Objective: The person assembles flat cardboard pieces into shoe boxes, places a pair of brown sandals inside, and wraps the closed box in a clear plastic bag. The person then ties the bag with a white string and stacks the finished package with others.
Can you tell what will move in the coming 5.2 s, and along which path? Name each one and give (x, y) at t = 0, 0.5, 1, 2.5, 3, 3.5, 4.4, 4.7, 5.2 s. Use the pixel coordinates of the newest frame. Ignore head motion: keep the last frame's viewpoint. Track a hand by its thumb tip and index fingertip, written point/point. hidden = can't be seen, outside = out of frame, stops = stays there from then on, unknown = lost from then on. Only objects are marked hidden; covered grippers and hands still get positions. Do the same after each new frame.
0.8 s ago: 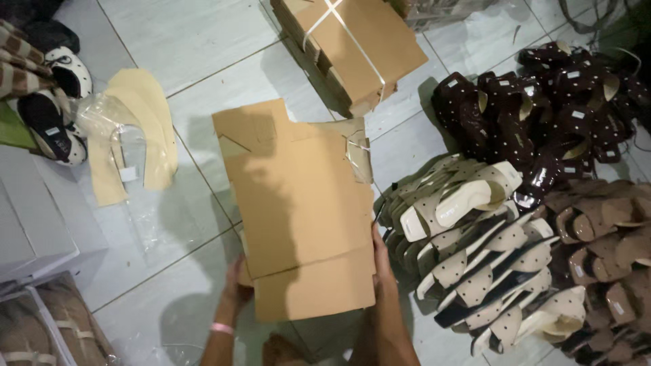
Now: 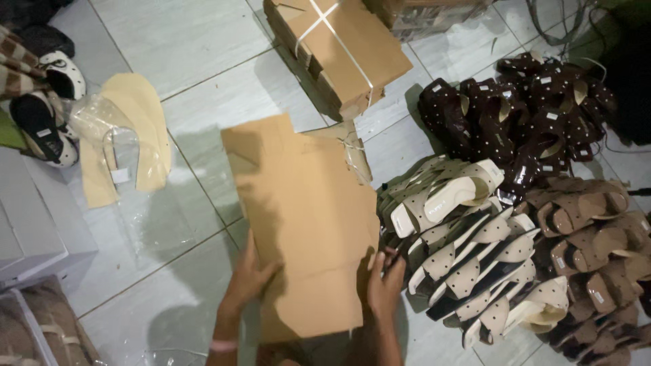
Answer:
stack of flat cardboard box blanks: (303, 226) (297, 227) (277, 211) outside outside outside outside outside outside
black pen: (392, 257) (359, 327) (357, 272) outside outside outside outside outside outside
left hand: (282, 266)/(253, 225) (278, 256)/(252, 235) (259, 299)/(270, 267) outside/(330, 347) outside outside outside outside outside
right hand: (380, 256)/(388, 252) (365, 313)/(375, 301) (319, 260)/(326, 248) outside outside outside outside outside outside

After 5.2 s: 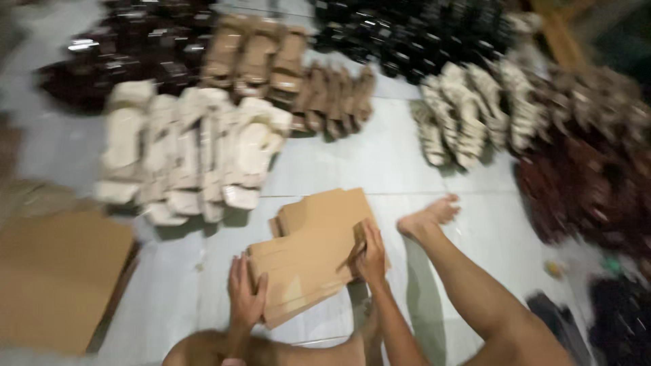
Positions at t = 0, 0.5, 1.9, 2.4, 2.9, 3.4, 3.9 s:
black pen: (359, 250) (372, 251) (365, 261) (320, 264) stops
left hand: (264, 275)/(241, 255) (257, 273)/(239, 255) (272, 280)/(269, 246) (272, 275)/(268, 260) (263, 289)/(267, 260) (289, 307)/(260, 256) (288, 309)/(261, 257)
right hand: (364, 240)/(366, 223) (362, 243)/(367, 225) (341, 261)/(341, 251) (291, 263)/(297, 262) (291, 264)/(299, 269) stops

